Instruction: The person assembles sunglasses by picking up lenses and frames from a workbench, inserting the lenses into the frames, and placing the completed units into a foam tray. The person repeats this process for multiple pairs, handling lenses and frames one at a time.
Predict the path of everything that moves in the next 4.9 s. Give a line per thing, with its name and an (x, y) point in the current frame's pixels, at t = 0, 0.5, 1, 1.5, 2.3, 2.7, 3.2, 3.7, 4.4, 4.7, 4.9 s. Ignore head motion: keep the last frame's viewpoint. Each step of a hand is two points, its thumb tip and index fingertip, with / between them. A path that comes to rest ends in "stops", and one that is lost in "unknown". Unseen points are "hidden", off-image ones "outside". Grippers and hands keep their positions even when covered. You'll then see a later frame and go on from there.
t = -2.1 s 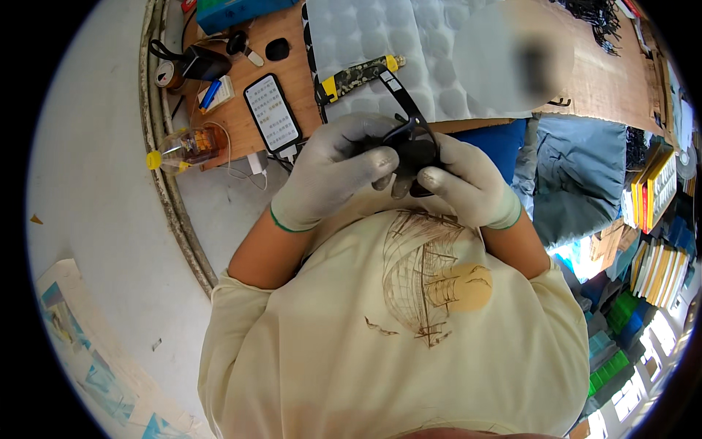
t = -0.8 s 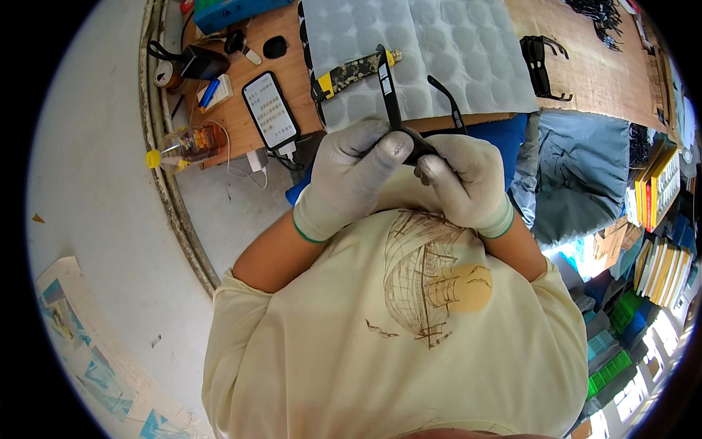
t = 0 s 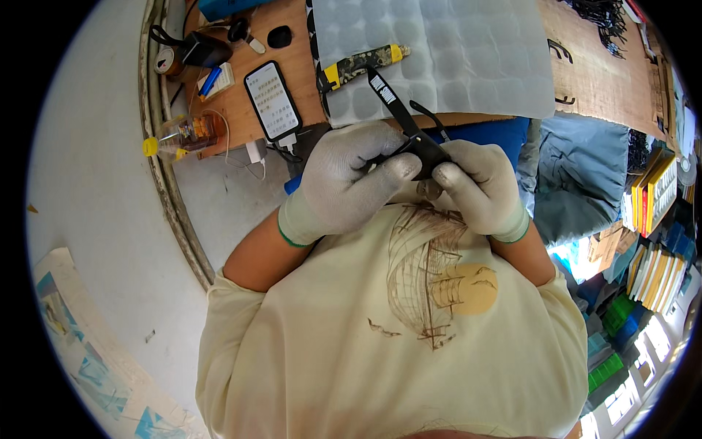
black sunglasses: (422, 151) (449, 130) (474, 126) (550, 70) stops
white cover sheet: (433, 57) (433, 57) (433, 57) (433, 57) (486, 38) (424, 37) (596, 140) (557, 207) (553, 144) stops
camouflage and yellow utility knife: (363, 65) (363, 65) (363, 65) (363, 65) (360, 65) (380, 84) (382, 87) (372, 83) stops
left hand: (412, 166)/(407, 158) (426, 156)/(423, 140) (458, 153)/(446, 136) (423, 97)/(414, 73) (358, 77)/(352, 51) (379, 98)/(377, 70) (377, 102)/(376, 76) (356, 129)/(346, 113) (310, 254)/(315, 254) (317, 250)/(322, 251) (318, 251)/(323, 251)
right hand: (437, 173)/(423, 164) (448, 160)/(445, 152) (461, 153)/(469, 141) (556, 66)/(576, 69) (521, 71)/(524, 74) (494, 76)/(503, 61) (630, 185)/(633, 182) (523, 200)/(548, 193) (482, 256)/(485, 254) stops

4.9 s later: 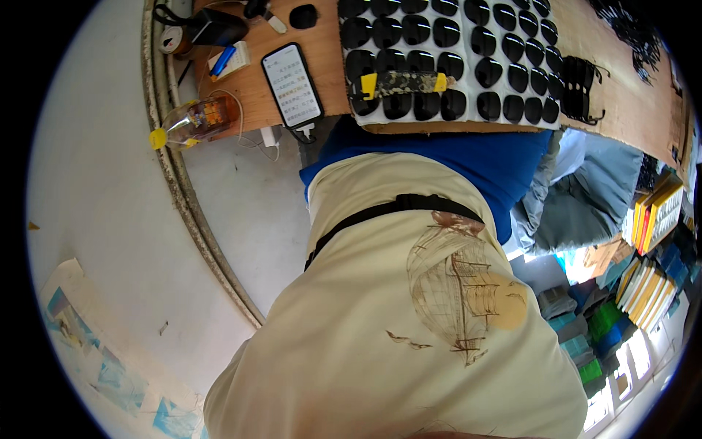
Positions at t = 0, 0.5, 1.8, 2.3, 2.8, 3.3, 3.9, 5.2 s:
left hand: (326, 232)/(331, 232) (323, 258)/(319, 256) (346, 238)/(348, 206) (382, 177)/(376, 164) (401, 163)/(392, 154) (372, 167)/(369, 154) (334, 189)/(333, 180) (317, 111)/(320, 78)
right hand: (484, 254)/(486, 253) (481, 262)/(483, 262) (451, 223)/(446, 191) (419, 191)/(433, 180) (476, 177)/(482, 169) (457, 180)/(466, 168) (484, 181)/(488, 171) (530, 169)/(521, 153)

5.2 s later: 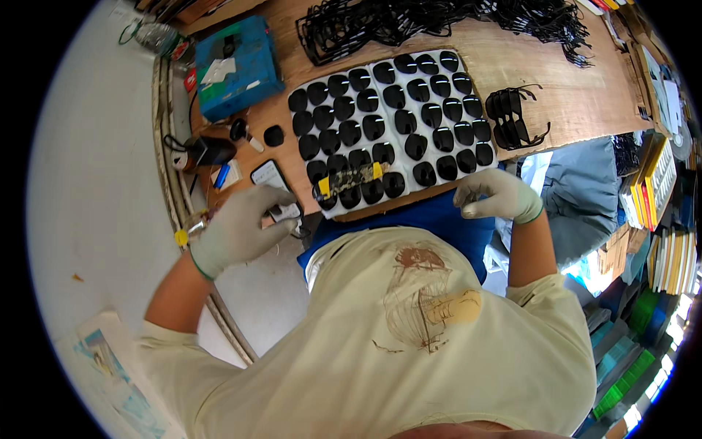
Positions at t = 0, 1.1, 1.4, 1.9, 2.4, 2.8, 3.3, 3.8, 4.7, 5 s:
black sunglasses frame: hidden (284, 21) (292, 2) (346, 208) (346, 229) (377, 245) (365, 228) (368, 221) (367, 197) (373, 196)
dark sunglass lens: (360, 79) (352, 96) (355, 159) (430, 189) (359, 226) (392, 247) (375, 231) (374, 228) (369, 203) (374, 200)
left hand: (286, 217)/(285, 192) (295, 29)/(285, 28) (294, 14)/(289, 14) (343, 225)/(345, 195) (342, 245)/(341, 228) (378, 263)/(383, 245) (363, 244)/(362, 236) (361, 237)/(362, 237) (361, 220)/(362, 207) (373, 222)/(361, 184)
right hand: (467, 215)/(461, 204) (358, 109)/(356, 100) (365, 165)/(359, 153) (429, 199)/(426, 181) (373, 236)/(372, 215) (408, 246)/(396, 235) (391, 225)/(386, 226) (387, 224)/(389, 233) (382, 218)/(398, 218) (386, 212)/(396, 213)

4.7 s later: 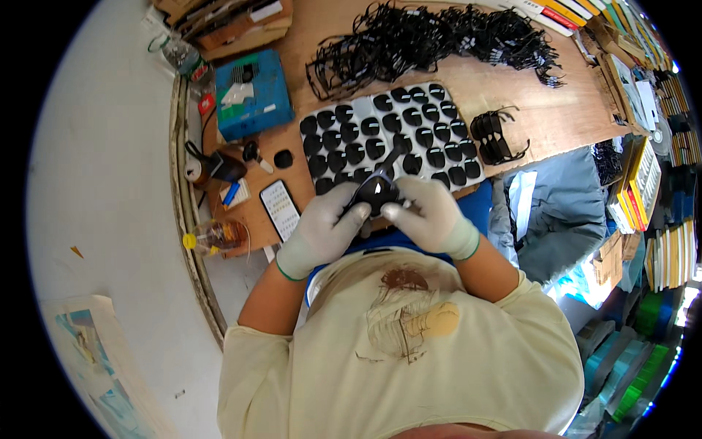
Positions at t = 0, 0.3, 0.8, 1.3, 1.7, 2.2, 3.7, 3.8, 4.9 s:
black sunglasses frame: (375, 191) (380, 189) (445, 167) (464, 148) (406, 184) (405, 202) (399, 191) (400, 190) (505, 139)
dark sunglass lens: (383, 102) (383, 102) (380, 97) (374, 114) (401, 184) (407, 204) (405, 191) (406, 191) hidden
left hand: (370, 210)/(370, 203) (382, 208)/(371, 175) (392, 110)/(374, 102) (393, 114)/(384, 110) (394, 189)/(393, 179) (396, 210)/(406, 202) (392, 205)/(389, 202) (392, 205)/(390, 201) (423, 184)/(422, 178)
right hand: (389, 207)/(402, 210) (392, 203)/(400, 207) (443, 187)/(444, 168) (455, 164)/(455, 131) (418, 203)/(407, 201) (422, 215)/(409, 215) (408, 207)/(403, 202) (407, 207)/(402, 202) (507, 133)/(508, 131)

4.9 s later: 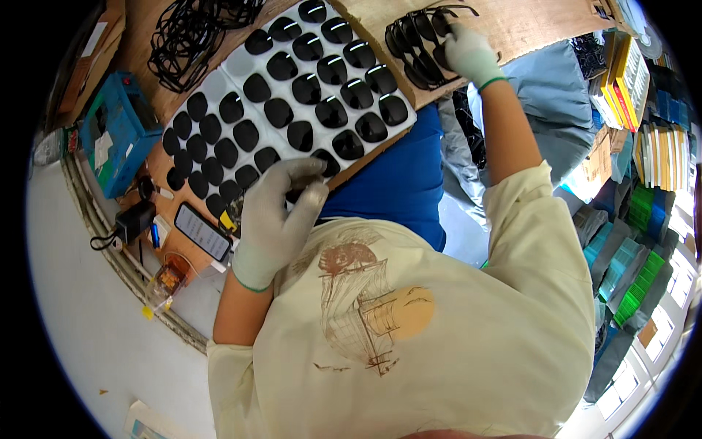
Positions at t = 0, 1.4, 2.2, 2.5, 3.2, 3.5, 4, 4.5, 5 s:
foam tray of dark lenses: (280, 115) (280, 117) (279, 127) (276, 136) (267, 135) stops
black sunglasses frame: (446, 42) (428, 39) (428, 39) (428, 39) (412, 37) (420, 37) (420, 37) (410, 45) (416, 53)
dark sunglass lens: (196, 106) (196, 106) (196, 106) (196, 106) (196, 106) (196, 106) (196, 106) (196, 106) (199, 121)
left hand: (308, 186)/(311, 167) (242, 223)/(253, 211) (248, 231)/(256, 222) (270, 245)/(255, 240) (253, 255)/(254, 251) (251, 258)/(254, 253) (246, 262)/(250, 256) (237, 263)/(242, 256) (180, 101)/(175, 95)
right hand: (448, 33)/(450, 29) (426, 86)/(416, 76) (421, 84)/(411, 89) (426, 90)/(423, 82) (402, 33)/(406, 33) (413, 40)/(410, 30) (424, 44)/(422, 32) (411, 49)/(411, 40) (398, 23)/(402, 9)

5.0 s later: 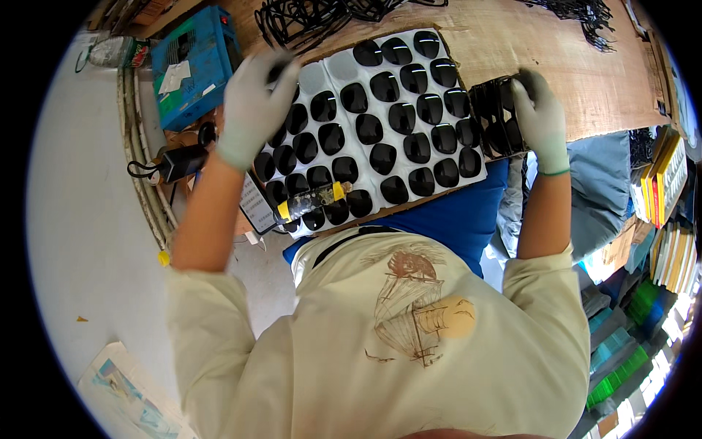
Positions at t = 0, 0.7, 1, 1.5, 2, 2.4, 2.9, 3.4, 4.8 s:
black sunglasses frame: hidden (216, 47) (279, 242) (303, 252) (332, 268) (358, 281) (341, 252) (343, 287) (431, 191)
dark sunglass lens: (290, 105) (297, 120) (300, 127) (366, 262) (335, 279) (361, 293) (342, 262) (343, 301) hidden
left hand: (292, 67)/(284, 58) (220, 60)/(234, 46) (277, 256)/(283, 237) (301, 275)/(304, 252) (327, 289)/(338, 268) (349, 299)/(358, 282) (329, 279)/(331, 259) (334, 304)/(338, 294) (369, 53)/(345, 30)
right hand: (510, 82)/(514, 69) (285, 101)/(295, 80) (310, 139)/(314, 126) (383, 257)/(386, 240) (353, 266)/(345, 256) (379, 280)/(371, 274) (360, 255)/(367, 254) (361, 299)/(371, 294) (452, 232)/(453, 222)

